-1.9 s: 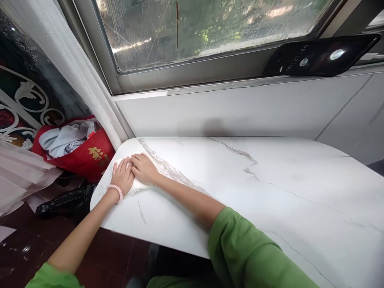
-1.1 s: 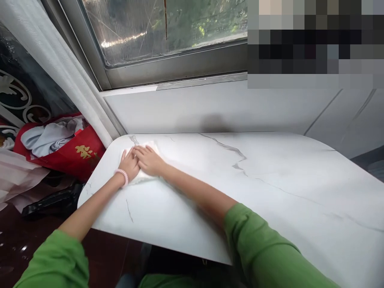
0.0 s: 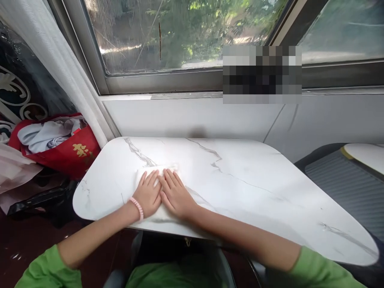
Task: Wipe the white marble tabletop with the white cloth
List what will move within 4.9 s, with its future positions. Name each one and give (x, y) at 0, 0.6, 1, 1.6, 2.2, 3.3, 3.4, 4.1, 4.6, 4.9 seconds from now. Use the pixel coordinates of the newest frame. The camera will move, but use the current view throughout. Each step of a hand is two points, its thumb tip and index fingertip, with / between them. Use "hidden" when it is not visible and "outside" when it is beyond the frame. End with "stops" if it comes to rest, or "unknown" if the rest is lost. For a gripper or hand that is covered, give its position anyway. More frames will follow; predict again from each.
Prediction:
folded white cloth: (157, 194) (162, 201) (163, 153) (168, 144) (181, 190) (196, 150) (197, 147) (202, 153) (205, 162) (205, 161)
left hand: (161, 192)/(164, 177) (165, 194)/(168, 180) (165, 146)/(166, 142) (168, 138)/(171, 135) (185, 183)/(188, 171) (199, 144)/(200, 138) (200, 142)/(201, 136) (204, 149)/(204, 144) (208, 161)/(209, 152) (207, 155)/(209, 149)
right hand: (160, 192)/(157, 176) (162, 206)/(158, 177) (167, 149)/(163, 140) (169, 141)/(167, 133) (185, 191)/(182, 172) (199, 142)/(195, 136) (200, 139)/(196, 135) (198, 155)/(200, 140) (204, 168)/(206, 148) (210, 152)/(204, 147)

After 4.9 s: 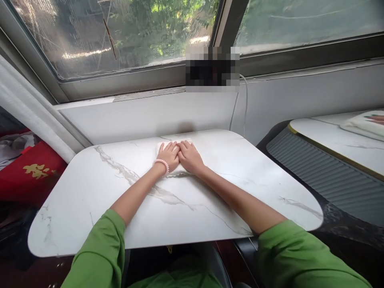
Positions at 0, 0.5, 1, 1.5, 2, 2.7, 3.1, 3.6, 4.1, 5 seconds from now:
folded white cloth: (178, 159) (182, 149) (219, 207) (215, 185) (201, 146) (232, 170) (279, 195) (241, 156) (223, 136) (254, 202)
left hand: (179, 154)/(181, 146) (184, 146)/(184, 138) (236, 213)/(225, 184) (234, 187)/(221, 165) (212, 144)/(207, 134) (249, 171)/(235, 153) (311, 203)/(288, 175) (255, 156)/(245, 141) (234, 134)/(229, 127) (279, 211)/(263, 181)
right hand: (180, 150)/(175, 145) (185, 143)/(182, 136) (224, 200)/(215, 181) (221, 178)/(213, 168) (207, 140)/(200, 134) (241, 166)/(228, 157) (297, 194)/(275, 178) (248, 152)/(235, 143) (230, 132)/(222, 125) (264, 199)/(250, 180)

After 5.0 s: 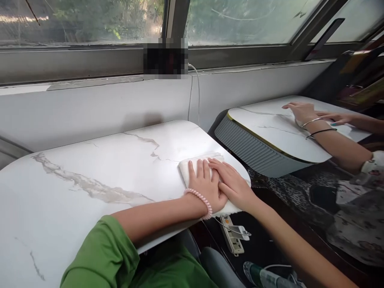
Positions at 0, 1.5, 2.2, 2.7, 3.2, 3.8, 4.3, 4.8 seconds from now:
folded white cloth: (210, 186) (188, 193) (169, 173) (148, 137) (149, 149) (157, 205) (132, 151) (132, 144)
left hand: (227, 190)/(214, 166) (201, 197)/(194, 174) (178, 171)/(172, 153) (153, 133)/(151, 125) (154, 145)/(151, 135) (166, 204)/(161, 179) (135, 150)/(132, 137) (132, 143)/(132, 133)
right hand: (216, 182)/(206, 167) (193, 190)/(185, 174) (170, 167)/(163, 154) (150, 130)/(146, 127) (151, 142)/(147, 135) (158, 195)/(150, 177) (132, 143)/(128, 138) (130, 137)/(127, 131)

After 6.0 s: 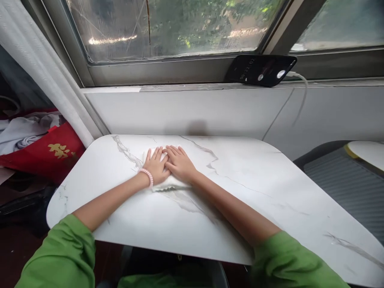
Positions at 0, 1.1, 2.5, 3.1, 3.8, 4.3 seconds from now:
folded white cloth: (167, 170) (142, 215) (112, 188) (99, 192) (111, 147) (84, 193)
left hand: (171, 167)/(169, 153) (144, 218)/(149, 192) (114, 186)/(120, 171) (103, 188)/(107, 172) (112, 145)/(115, 138) (84, 194)/(91, 176)
right hand: (166, 161)/(162, 152) (138, 208)/(136, 186) (112, 181)/(114, 166) (99, 183)/(99, 170) (110, 141)/(110, 136) (78, 189)/(83, 172)

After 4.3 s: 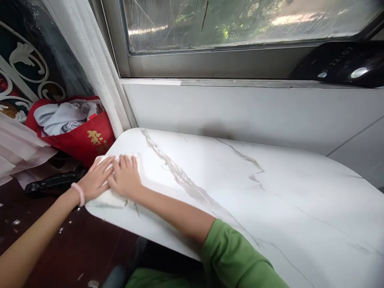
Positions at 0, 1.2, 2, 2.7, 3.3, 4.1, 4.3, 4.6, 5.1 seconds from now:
folded white cloth: (114, 180) (136, 154) (152, 151) (159, 144) (184, 225) (191, 144) (192, 143) (205, 164) (280, 246)
left hand: (114, 181)/(121, 164) (139, 152)/(142, 141) (153, 152)/(156, 141) (161, 142)/(164, 134) (189, 228)/(192, 197) (196, 144)/(197, 134) (198, 141)/(198, 133) (214, 163)/(213, 149) (325, 277)/(298, 219)
right hand: (110, 175)/(114, 160) (136, 147)/(136, 138) (151, 146)/(150, 138) (161, 136)/(158, 132) (185, 216)/(175, 193) (195, 138)/(191, 132) (198, 136)/(193, 131) (211, 156)/(205, 147) (293, 239)/(270, 212)

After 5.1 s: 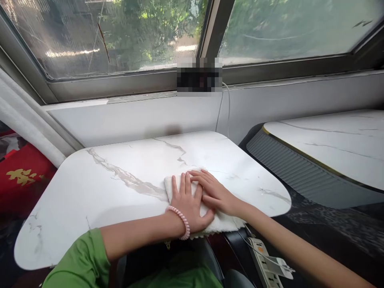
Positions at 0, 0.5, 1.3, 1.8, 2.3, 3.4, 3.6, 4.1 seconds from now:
folded white cloth: (197, 204) (179, 162) (181, 156) (224, 193) (227, 179) (223, 165) (254, 186) (243, 172)
left hand: (216, 210)/(202, 181) (191, 162)/(184, 147) (193, 155)/(184, 142) (244, 196)/(223, 172) (250, 179)/(230, 159) (241, 165)/(226, 149) (280, 193)/(258, 168) (265, 175)/(247, 156)
right hand: (199, 195)/(188, 184) (182, 154)/(174, 150) (184, 149)/(176, 145) (224, 183)/(212, 173) (235, 171)/(218, 160) (228, 157)/(216, 149) (261, 179)/(247, 168) (251, 167)/(237, 157)

